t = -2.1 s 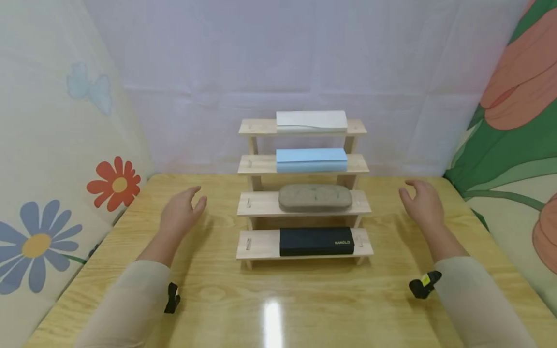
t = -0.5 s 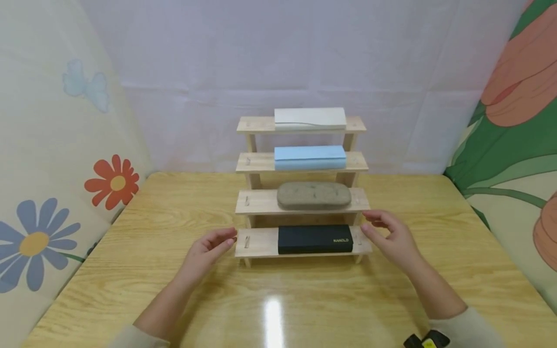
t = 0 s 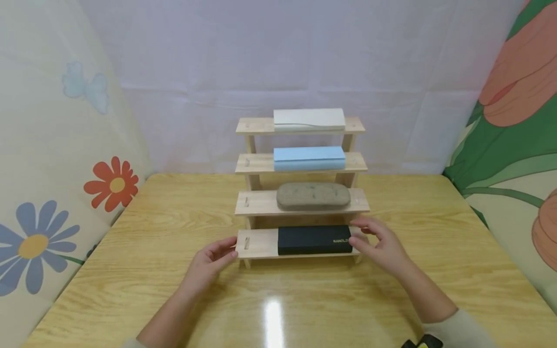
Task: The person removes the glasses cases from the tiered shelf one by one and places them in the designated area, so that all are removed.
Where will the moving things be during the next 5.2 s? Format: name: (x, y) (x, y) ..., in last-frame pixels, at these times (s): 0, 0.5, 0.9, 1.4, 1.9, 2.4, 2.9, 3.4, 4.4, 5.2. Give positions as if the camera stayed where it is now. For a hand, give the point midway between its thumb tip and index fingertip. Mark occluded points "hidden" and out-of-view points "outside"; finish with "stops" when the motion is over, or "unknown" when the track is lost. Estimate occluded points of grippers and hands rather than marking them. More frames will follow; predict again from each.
black glasses case: (315, 240) (315, 240) (315, 240) (315, 240) (316, 240) (317, 241) (328, 233) (354, 216) (413, 196) (419, 211)
right hand: (331, 230) (324, 235) (319, 237) (311, 238) (304, 239) (305, 240) (319, 234) (345, 219) (401, 200) (406, 214)

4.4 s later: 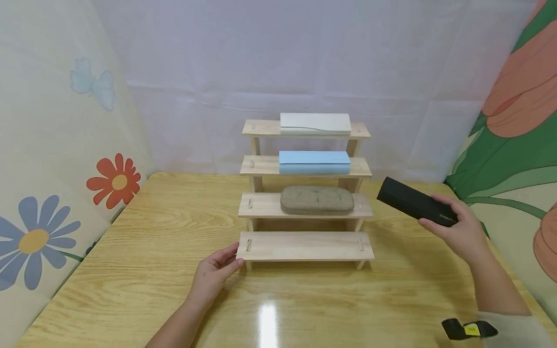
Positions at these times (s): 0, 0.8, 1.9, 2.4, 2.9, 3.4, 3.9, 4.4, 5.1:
black glasses case: (417, 203) (422, 218) (421, 224) (420, 224) (421, 225) (421, 220) (421, 215) (421, 213) (420, 209)
right hand: (405, 206) (409, 221) (405, 226) (405, 226) (416, 233) (417, 226) (419, 220) (419, 216) (418, 213)

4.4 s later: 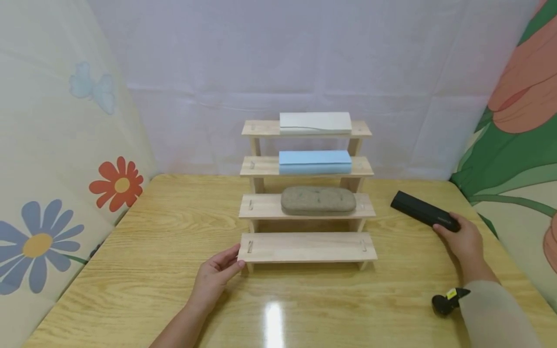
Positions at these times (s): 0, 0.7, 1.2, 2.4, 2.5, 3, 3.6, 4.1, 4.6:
right hand: (423, 216) (423, 212) (427, 211) (380, 197) (374, 197) (347, 198) (327, 200) (318, 199) (311, 200)

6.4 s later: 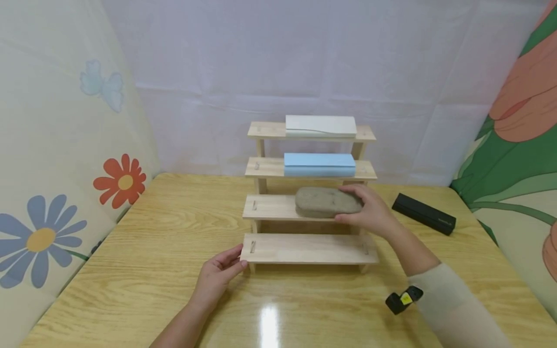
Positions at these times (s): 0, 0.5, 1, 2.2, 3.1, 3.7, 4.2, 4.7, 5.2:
taupe oval glasses case: (332, 203) (345, 202) (364, 205) (406, 208) (421, 218) (422, 223) (422, 226) stops
right hand: (318, 202) (332, 202) (351, 204) (393, 208) (407, 218) (407, 224) (407, 227) stops

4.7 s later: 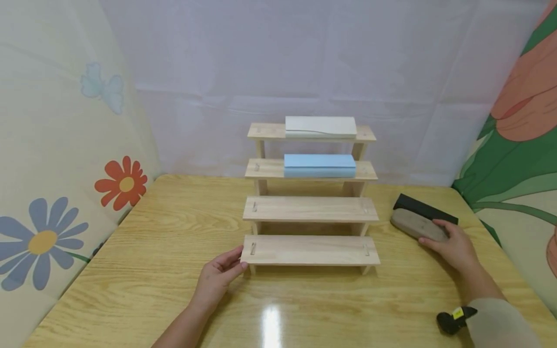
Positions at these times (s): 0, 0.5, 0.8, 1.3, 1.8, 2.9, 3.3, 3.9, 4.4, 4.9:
right hand: (405, 227) (404, 228) (404, 228) (411, 230) (420, 232) (428, 225) (428, 223) (427, 221) (419, 211) (408, 198)

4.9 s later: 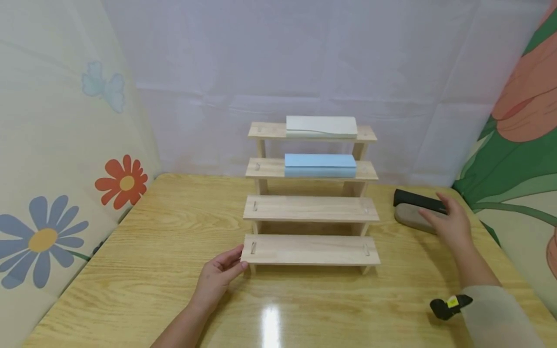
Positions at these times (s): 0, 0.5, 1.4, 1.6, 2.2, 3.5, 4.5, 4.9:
right hand: (408, 198) (397, 184) (361, 168) (353, 166) (332, 161) (307, 162) stops

